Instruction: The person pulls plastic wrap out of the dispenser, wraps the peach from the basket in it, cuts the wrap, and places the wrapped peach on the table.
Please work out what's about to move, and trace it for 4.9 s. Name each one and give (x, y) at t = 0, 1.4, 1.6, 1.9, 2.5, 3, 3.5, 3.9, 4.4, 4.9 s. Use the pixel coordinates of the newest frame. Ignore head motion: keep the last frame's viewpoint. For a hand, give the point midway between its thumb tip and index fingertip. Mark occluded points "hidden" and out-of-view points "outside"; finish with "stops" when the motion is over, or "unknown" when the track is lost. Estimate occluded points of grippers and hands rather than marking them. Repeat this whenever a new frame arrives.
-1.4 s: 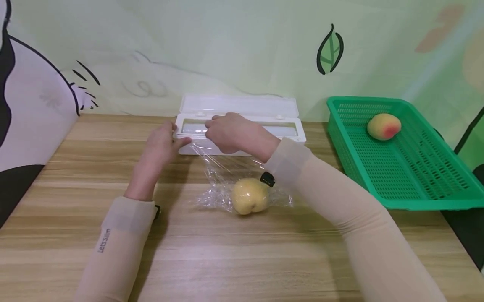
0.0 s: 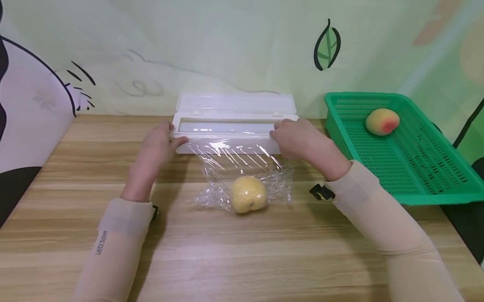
yellow-pink peach: (248, 194) (243, 198) (243, 198) (243, 197) (243, 196) (245, 191) (244, 189) (244, 188) (245, 182) (246, 180)
clear plastic wrap sheet: (240, 172) (232, 173) (232, 173) (232, 175) (229, 177) (224, 180) (225, 181) (230, 185) (237, 182) (240, 181)
left hand: (183, 136) (179, 127) (179, 135) (200, 175) (200, 183) (186, 188) (202, 163) (230, 183) (235, 184) (237, 176)
right hand: (276, 143) (237, 187) (238, 188) (236, 189) (239, 193) (239, 185) (238, 178) (239, 173) (240, 180) (246, 177)

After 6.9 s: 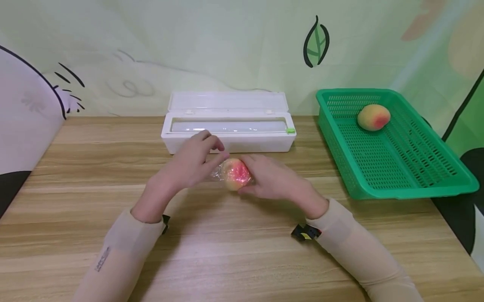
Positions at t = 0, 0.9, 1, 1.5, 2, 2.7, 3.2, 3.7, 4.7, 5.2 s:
yellow-pink peach: (237, 174) (238, 162) (238, 161) (234, 158) (232, 159) (229, 161) (220, 144) (222, 139) (233, 142) (236, 144)
clear plastic wrap sheet: (231, 174) (233, 160) (234, 160) (234, 158) (232, 159) (229, 161) (226, 143) (227, 137) (233, 140) (236, 142)
left hand: (225, 156) (222, 151) (223, 150) (228, 148) (230, 152) (233, 156) (218, 141) (222, 136) (231, 143) (234, 146)
right hand: (234, 175) (236, 166) (236, 165) (234, 161) (233, 161) (230, 163) (240, 151) (240, 144) stops

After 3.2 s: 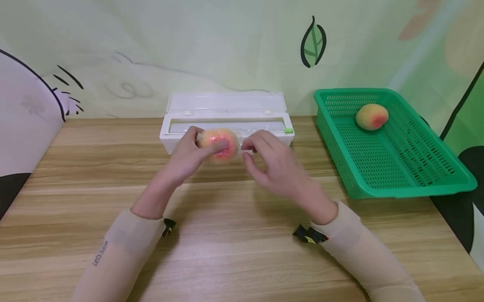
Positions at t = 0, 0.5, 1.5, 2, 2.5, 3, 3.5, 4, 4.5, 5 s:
yellow-pink peach: (219, 145) (220, 139) (231, 142) (234, 145) (238, 148) (237, 150) (232, 151) (232, 149) (230, 151) (234, 147)
clear plastic wrap sheet: (225, 143) (225, 138) (231, 141) (234, 143) (238, 148) (237, 150) (232, 151) (232, 149) (230, 151) (234, 147)
left hand: (217, 142) (220, 136) (230, 143) (232, 146) (237, 146) (237, 147) (233, 144) (230, 141) (229, 140) (237, 151)

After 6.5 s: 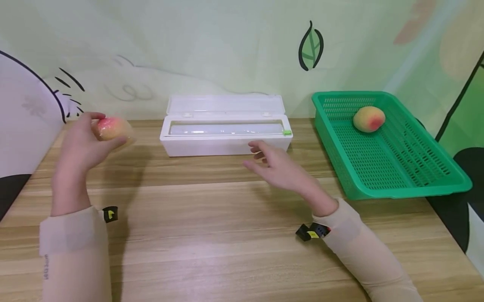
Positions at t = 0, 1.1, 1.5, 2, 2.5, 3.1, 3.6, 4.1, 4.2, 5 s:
yellow-pink peach: (113, 131) (103, 154) stops
clear plastic wrap sheet: (113, 131) (103, 154) stops
left hand: (123, 127) (109, 147) (115, 132) (163, 127) (186, 130) (188, 134) (186, 132) (185, 134) (185, 134) (180, 122)
right hand: (243, 153) (258, 146) (263, 141) (264, 136) (258, 135) (258, 135) (259, 133) (258, 134) (258, 134) (259, 125)

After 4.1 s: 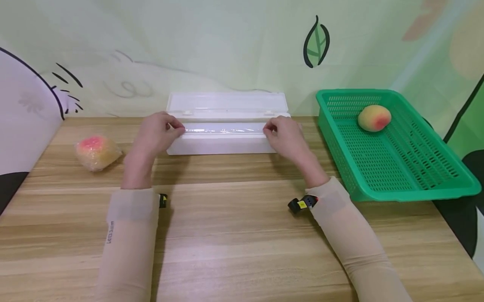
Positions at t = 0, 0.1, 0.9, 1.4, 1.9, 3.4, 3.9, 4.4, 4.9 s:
clear plastic wrap sheet: (225, 130) (225, 129) (223, 125) (224, 124) (225, 125) (226, 119) (226, 116) stops
left hand: (185, 132) (185, 131) (180, 120) (185, 119) (186, 125) (180, 114) (177, 111) (175, 108) (171, 107)
right hand: (260, 133) (260, 133) (261, 124) (261, 121) (261, 126) (269, 116) (270, 114) (272, 110) (274, 108)

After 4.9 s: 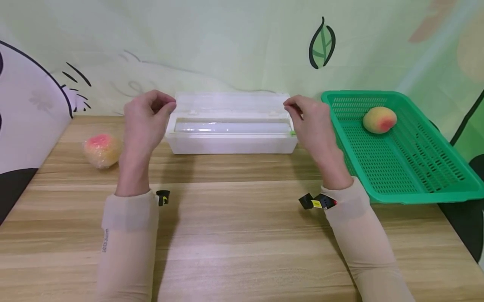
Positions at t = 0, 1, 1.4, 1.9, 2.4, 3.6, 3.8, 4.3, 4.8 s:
clear plastic wrap sheet: (230, 113) (230, 117) (230, 119) (230, 121) (230, 125) (229, 132) (229, 133) (229, 134) (230, 140)
left hand: (178, 106) (173, 112) (171, 117) (167, 118) (165, 120) (154, 131) (153, 132) (149, 136) (149, 146)
right hand: (279, 109) (284, 115) (286, 120) (290, 123) (292, 129) (299, 136) (301, 137) (304, 139) (306, 148)

